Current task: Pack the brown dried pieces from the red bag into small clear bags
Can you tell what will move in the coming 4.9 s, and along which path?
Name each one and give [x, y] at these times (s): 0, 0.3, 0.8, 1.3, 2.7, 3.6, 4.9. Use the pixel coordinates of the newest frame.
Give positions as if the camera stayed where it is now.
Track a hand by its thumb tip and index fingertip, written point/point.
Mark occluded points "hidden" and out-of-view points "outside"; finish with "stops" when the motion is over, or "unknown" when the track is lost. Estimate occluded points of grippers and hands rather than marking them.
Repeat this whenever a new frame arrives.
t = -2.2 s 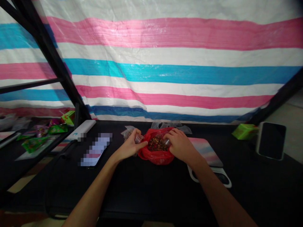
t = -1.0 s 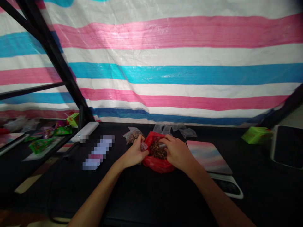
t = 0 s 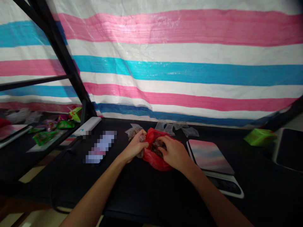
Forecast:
small clear zip bag: [142, 143] [142, 143] [143, 140] [149, 144] [147, 142] [143, 135] [148, 146]
small clear plastic scoop cup: [160, 144] [160, 144] [157, 140] [152, 141] [169, 135] [165, 141] [161, 146]
red plastic bag of brown dried pieces: [157, 150] [157, 150] [158, 151] [158, 151] [158, 151] [158, 151] [166, 150]
left hand: [147, 146]/[146, 139] [148, 145]/[146, 138] [148, 140]/[147, 127] [155, 147]/[154, 139] [151, 142]/[150, 141] [151, 135]/[146, 131] [153, 149]/[152, 145]
right hand: [160, 148]/[157, 142] [161, 148]/[157, 141] [160, 144]/[157, 136] [158, 145]/[147, 137] [173, 138]/[165, 131] [169, 145]/[162, 141] [164, 149]/[160, 144]

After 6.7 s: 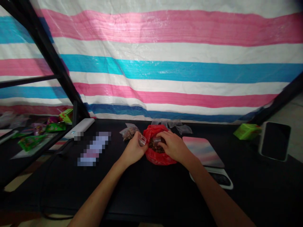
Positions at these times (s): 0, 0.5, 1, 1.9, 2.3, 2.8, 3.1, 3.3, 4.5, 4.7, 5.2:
small clear zip bag: [142, 141] [141, 139] [145, 141] [140, 139] [140, 138] [142, 141] [142, 140] [140, 138] [149, 143] [150, 142] [147, 143]
small clear plastic scoop cup: [157, 140] [155, 143] [153, 137] [158, 142] [155, 141] [150, 135] [150, 134] [156, 133] [157, 137] [160, 136] [157, 135]
left hand: [149, 143]/[144, 140] [149, 140]/[143, 138] [152, 143]/[147, 139] [147, 139]/[142, 137] [148, 140]/[143, 136] [151, 141]/[148, 139] [151, 139]/[147, 137] [146, 137]/[143, 136] [149, 146]/[151, 137] [148, 146]/[152, 138] [147, 146]/[150, 140]
right hand: [160, 142]/[156, 138] [159, 146]/[154, 140] [157, 140]/[152, 134] [162, 144]/[158, 140] [158, 145]/[153, 140] [154, 138]/[150, 131] [156, 137]/[152, 130] [159, 137]/[157, 130] [155, 139]/[154, 140] [158, 136]/[155, 136] [161, 133]/[156, 132]

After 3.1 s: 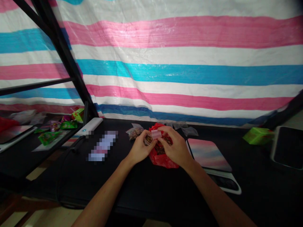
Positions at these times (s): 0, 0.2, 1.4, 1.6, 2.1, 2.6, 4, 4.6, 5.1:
small clear zip bag: [148, 140] [146, 138] [154, 144] [156, 143] [153, 144] [152, 142] [153, 141] [153, 138] [153, 135]
small clear plastic scoop cup: [156, 134] [162, 134] [163, 138] [165, 137] [163, 136] [163, 136] [164, 137] hidden hidden
left hand: [157, 140]/[153, 137] [152, 138]/[149, 136] [155, 146]/[157, 138] [154, 146]/[158, 139] [153, 146]/[155, 141] [152, 144]/[155, 141] [152, 144]/[154, 139] [156, 141]/[154, 139] [157, 143]/[152, 131]
right hand: [162, 138]/[158, 130] [165, 138]/[163, 131] [161, 140]/[159, 140] [163, 137]/[161, 136] [167, 134]/[162, 133] [167, 134]/[162, 133] [173, 129]/[169, 127] [159, 142]/[156, 140] [160, 137]/[159, 131]

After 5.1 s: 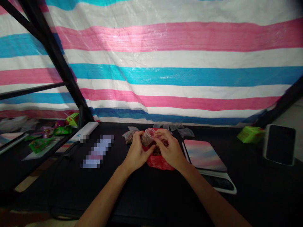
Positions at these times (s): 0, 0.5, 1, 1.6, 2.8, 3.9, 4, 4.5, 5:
small clear zip bag: [148, 137] [150, 139] [160, 142] [161, 141] [159, 143] [158, 147] [159, 146] [160, 146] [177, 133]
red plastic bag of brown dried pieces: [160, 152] [160, 152] [158, 150] [157, 150] [157, 152] [155, 155] [155, 153] stops
left hand: [152, 145]/[147, 134] [155, 145]/[154, 135] [145, 139]/[147, 136] [146, 144]/[148, 136] [144, 144]/[148, 137] [146, 146]/[147, 139] [145, 144]/[146, 138] [141, 140]/[141, 132] [135, 137]/[136, 130]
right hand: [155, 139]/[154, 133] [152, 143]/[150, 135] [159, 146]/[155, 136] [160, 143]/[155, 133] [159, 144]/[151, 135] [157, 147]/[150, 137] [158, 148]/[150, 137] [159, 147]/[151, 136] [174, 137]/[168, 125]

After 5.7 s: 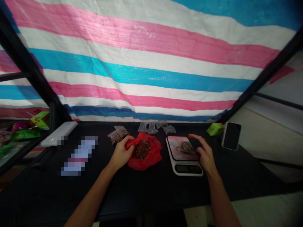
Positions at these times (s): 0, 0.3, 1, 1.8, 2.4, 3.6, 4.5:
small clear zip bag: [186, 147] [186, 147] [184, 147] [152, 142] [154, 145] [179, 143] [183, 145]
left hand: [133, 144]/[136, 142] [136, 143]/[137, 142] [119, 135]/[121, 133] [121, 135]/[124, 135] [122, 135]/[124, 135] [123, 136]/[123, 133] [120, 137]/[121, 134]
right hand: [197, 150]/[190, 137] [196, 150]/[187, 138] [182, 149]/[179, 137] [152, 146]/[146, 132] [152, 145]/[146, 134] [176, 144]/[172, 135] [183, 143]/[182, 134]

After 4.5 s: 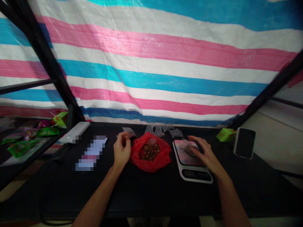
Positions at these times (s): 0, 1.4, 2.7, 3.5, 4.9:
small clear zip bag: [190, 149] [159, 148] [190, 151] [190, 150] [149, 140]
left hand: [129, 138]/[129, 135] [128, 139]/[129, 136] [128, 138]/[129, 135] [132, 142]/[134, 137] [151, 136]/[148, 138]
right hand: [191, 147]/[189, 138] [160, 149]/[151, 139] [197, 150]/[192, 142] [186, 151]/[185, 141] [154, 135]/[155, 127]

